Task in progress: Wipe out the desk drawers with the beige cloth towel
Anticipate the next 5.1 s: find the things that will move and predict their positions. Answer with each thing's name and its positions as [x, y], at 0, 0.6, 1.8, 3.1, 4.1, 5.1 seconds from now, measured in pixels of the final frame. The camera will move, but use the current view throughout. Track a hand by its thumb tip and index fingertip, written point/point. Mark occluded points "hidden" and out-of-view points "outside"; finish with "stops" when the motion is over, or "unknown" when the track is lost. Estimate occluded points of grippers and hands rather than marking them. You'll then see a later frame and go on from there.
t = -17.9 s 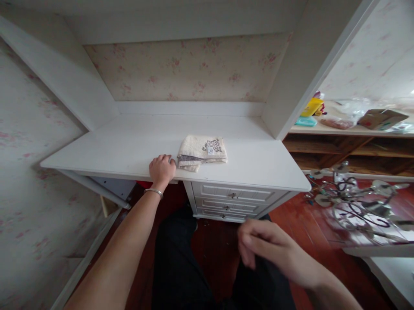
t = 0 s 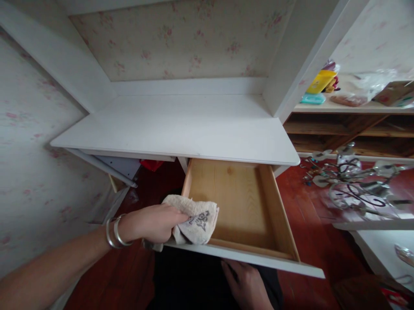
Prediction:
beige cloth towel: hidden [290, 263] [266, 176] [176, 220] [189, 205] [231, 184]
white-fronted wooden desk drawer: [233, 222] [232, 220] [238, 223] [229, 186] [224, 170] [229, 155]
right hand: [227, 264]/[220, 262] [226, 268]/[224, 275] [226, 269]/[219, 267] [225, 204]/[220, 204] [226, 178]/[223, 171] [279, 137]/[280, 137]

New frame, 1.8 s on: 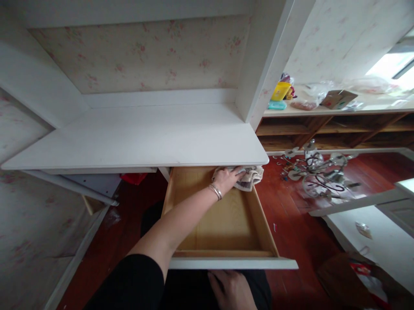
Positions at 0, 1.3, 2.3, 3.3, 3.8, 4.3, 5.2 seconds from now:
beige cloth towel: [243, 177] [158, 234] [171, 216] [211, 188] [228, 177] [246, 180] [197, 186]
white-fronted wooden desk drawer: [221, 226] [209, 191] [204, 176] [203, 161] stops
left hand: [236, 177]/[246, 175] [141, 237]/[141, 228] [168, 215]/[172, 207] unknown
right hand: [214, 275]/[207, 276] [208, 209]/[205, 210] [208, 183]/[206, 176] [250, 141]/[252, 141] stops

